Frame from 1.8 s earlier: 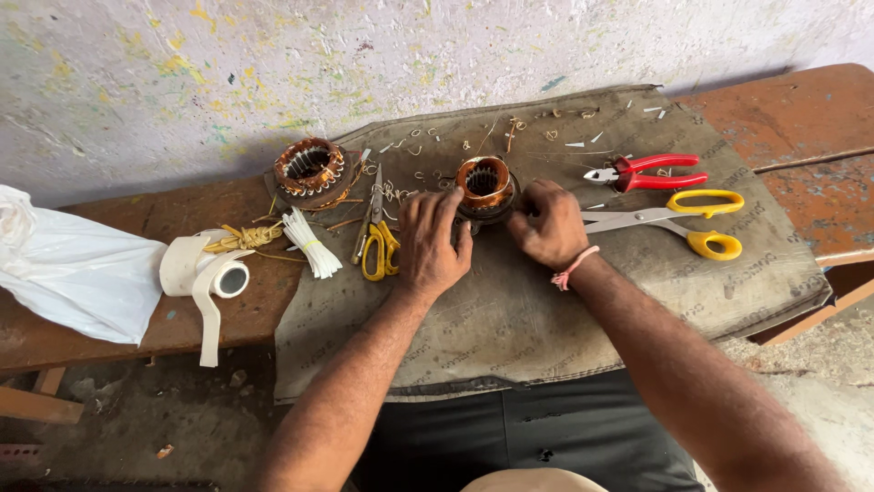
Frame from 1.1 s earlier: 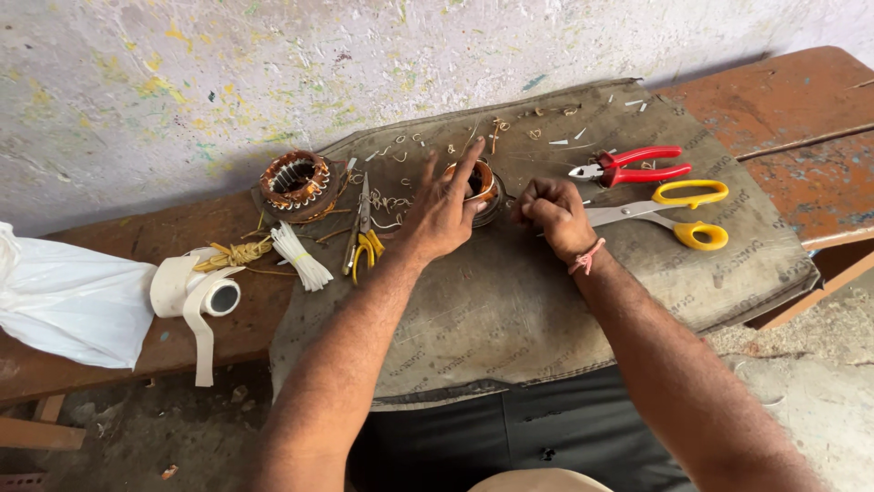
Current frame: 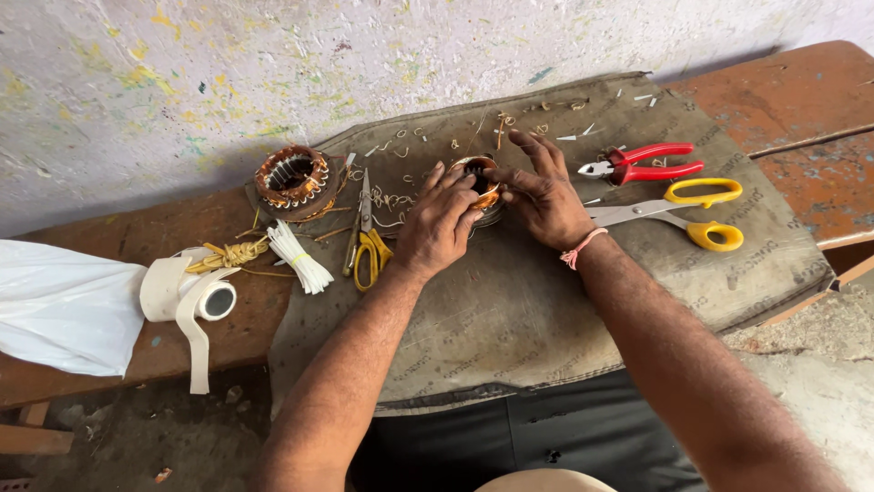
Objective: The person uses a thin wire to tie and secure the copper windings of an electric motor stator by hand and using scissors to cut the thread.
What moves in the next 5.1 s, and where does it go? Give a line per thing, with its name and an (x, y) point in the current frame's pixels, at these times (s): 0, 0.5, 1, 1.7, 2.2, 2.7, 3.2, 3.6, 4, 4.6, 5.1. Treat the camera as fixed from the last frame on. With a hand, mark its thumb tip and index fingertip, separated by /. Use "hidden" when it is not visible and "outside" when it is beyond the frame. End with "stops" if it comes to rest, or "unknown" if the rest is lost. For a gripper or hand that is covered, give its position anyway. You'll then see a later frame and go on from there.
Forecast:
thin tying wire: (496, 186) (489, 192) (507, 191) (534, 191) (528, 197) (526, 200) (527, 203) (524, 208) (521, 214) (513, 219) (518, 202)
left hand: (479, 209)/(473, 196) (472, 205)/(471, 199) (461, 217)/(468, 196) (525, 205)/(528, 182) (526, 203)/(514, 197) (520, 199)/(511, 195) (519, 213)/(520, 191) (483, 211)/(482, 202) (501, 240)/(496, 236) (503, 219)/(507, 220) (508, 242)/(505, 237)
right hand: (503, 198)/(488, 174) (500, 195)/(487, 177) (516, 211)/(526, 204) (552, 189)/(549, 185) (544, 193)/(551, 183) (542, 201)/(554, 184) (541, 204)/(553, 189) (543, 204)/(556, 191) (543, 212)/(551, 199) (525, 215)/(530, 206) (535, 202)/(547, 193)

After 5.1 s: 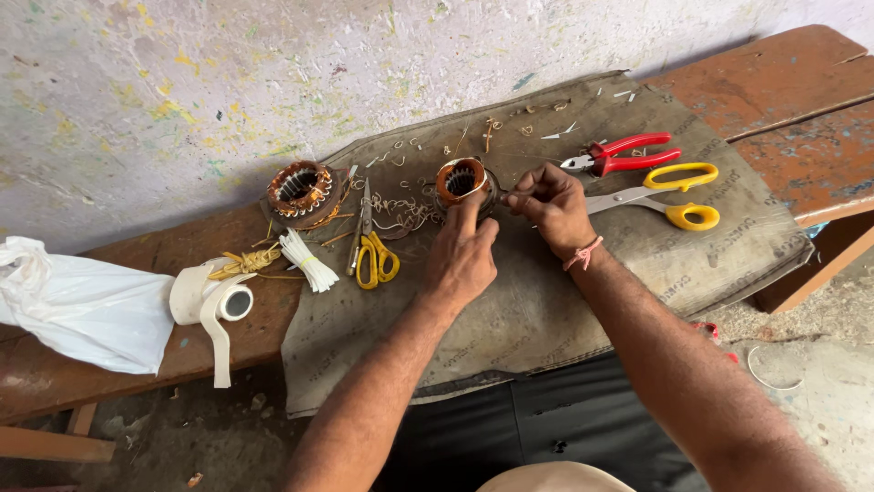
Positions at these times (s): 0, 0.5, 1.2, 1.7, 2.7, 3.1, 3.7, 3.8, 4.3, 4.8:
thin tying wire: (498, 200) (493, 213) (506, 197) (493, 222) (495, 220) (501, 203) (492, 215) (496, 220) (497, 213) (486, 218)
left hand: (491, 236)/(488, 232) (489, 219)/(490, 222) (501, 231)/(496, 231) (485, 219)/(489, 223) (489, 219)/(493, 222) (486, 249)/(487, 244) (487, 216)/(490, 218) (489, 221)/(492, 223) (493, 249)/(488, 247) (487, 225)/(485, 228)
right hand: (514, 199)/(524, 189) (506, 202)/(507, 192) (518, 195)/(528, 186) (503, 216)/(507, 200) (499, 217)/(504, 207) (515, 199)/(527, 189) (500, 212)/(505, 202) (501, 218)/(506, 206) (506, 214)/(516, 203) (493, 225)/(492, 206)

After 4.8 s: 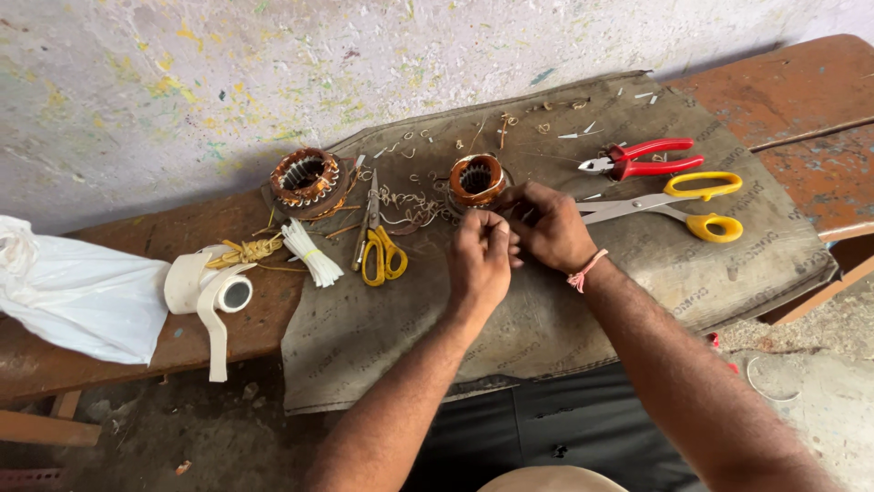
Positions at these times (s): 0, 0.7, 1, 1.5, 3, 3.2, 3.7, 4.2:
thin tying wire: (503, 216) (525, 234) (519, 224) (512, 208) (515, 206) (525, 201) (573, 169) (519, 200)
left hand: (504, 224)/(502, 227) (556, 251)/(557, 252) (536, 250)/(536, 244) (479, 245)/(502, 161) (486, 225)/(489, 230) (501, 208)/(508, 208) (550, 162)/(548, 171) (505, 208)/(511, 171)
right hand: (509, 223)/(509, 204) (505, 231)/(495, 206) (503, 225)/(505, 214) (519, 208)/(521, 208) (532, 198)/(533, 204) (538, 193)/(538, 202) (597, 159)/(589, 171) (591, 163)/(587, 171)

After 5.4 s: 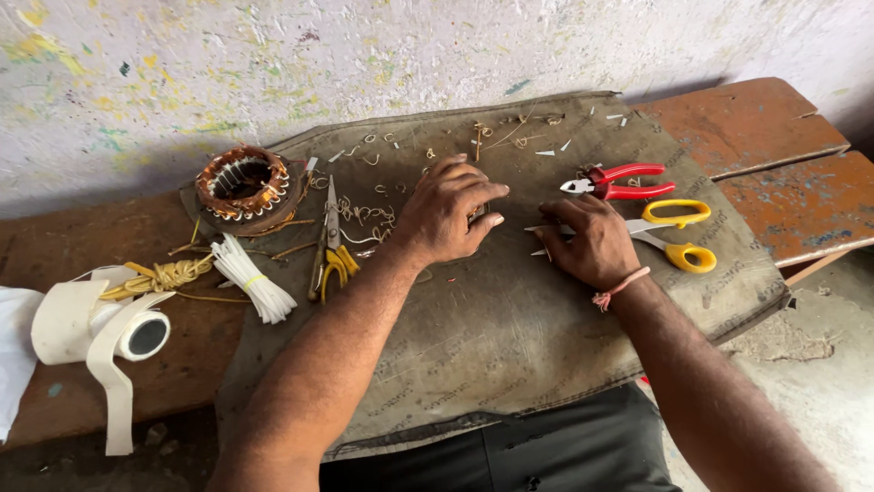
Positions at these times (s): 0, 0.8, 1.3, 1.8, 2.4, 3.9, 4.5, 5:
large yellow-handled scissors: (628, 230) (654, 222) (647, 227) (632, 216) (604, 206) (625, 208) (712, 185) (606, 184)
thin tying wire: hidden hidden (474, 198) (477, 198) (491, 205) stops
left hand: (498, 219)/(502, 192) (496, 213)/(504, 179) (482, 202)/(501, 163) (482, 203)/(496, 139) (484, 206)/(496, 138) stops
right hand: (543, 232)/(545, 214) (568, 222)/(553, 205) (551, 218)/(550, 206) (530, 208)/(541, 197) (499, 215)/(511, 201) (558, 222)/(559, 196) (597, 170)/(603, 165) (499, 215)/(507, 204)

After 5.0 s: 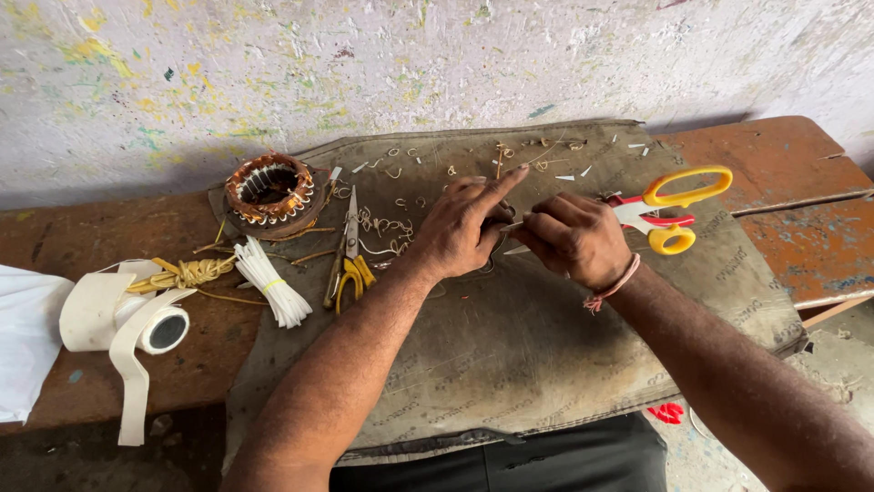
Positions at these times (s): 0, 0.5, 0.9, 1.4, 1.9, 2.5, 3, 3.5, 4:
large yellow-handled scissors: (630, 215) (657, 232) (684, 246) (626, 243) (654, 255) (643, 238) (639, 232) (711, 260) (631, 243)
thin tying wire: (512, 227) (513, 231) (516, 234) (512, 229) (513, 233) (527, 261) (533, 263) (530, 243) (533, 257)
right hand: (520, 235)/(529, 225) (525, 262)/(542, 250) (564, 238)/(580, 228) (515, 239)/(534, 236) (529, 264)/(546, 254) (525, 240)/(545, 237) (520, 244)/(537, 240) (570, 256)/(596, 248) (519, 238)/(543, 238)

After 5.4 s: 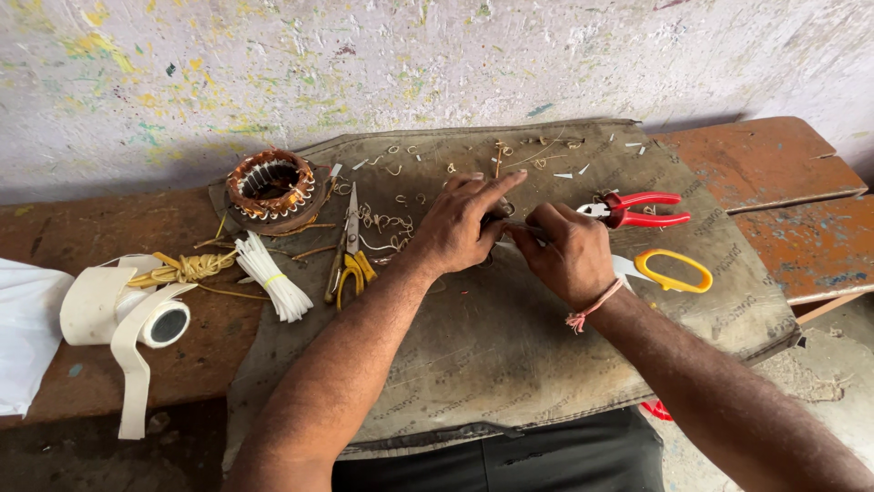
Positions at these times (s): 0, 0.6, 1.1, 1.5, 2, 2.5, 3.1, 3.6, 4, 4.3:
large yellow-handled scissors: (615, 267) (698, 283) (658, 267) (657, 267) (671, 252) (640, 209) (673, 246) (663, 239) (645, 223) (663, 240)
thin tying wire: (534, 235) (518, 234) (532, 234) (532, 235) (524, 244) (518, 232) (524, 252) (523, 267) (523, 274) (521, 244)
left hand: (503, 225)/(524, 171) (505, 223)/(521, 177) (513, 230)/(508, 219) (513, 226)/(515, 221) (499, 225)/(505, 226) (486, 223)/(503, 222) (505, 225)/(507, 225) (495, 227)/(506, 223) (486, 230)/(502, 226) (501, 229)/(506, 226)
right hand: (514, 231)/(537, 231) (585, 255)/(613, 251) (556, 246)/(577, 250) (555, 248)/(573, 247) (559, 233)/(574, 226) (538, 242)/(538, 237) (548, 279)/(552, 276) (547, 249)/(552, 239) (542, 244)/(541, 239) (542, 263)/(546, 258)

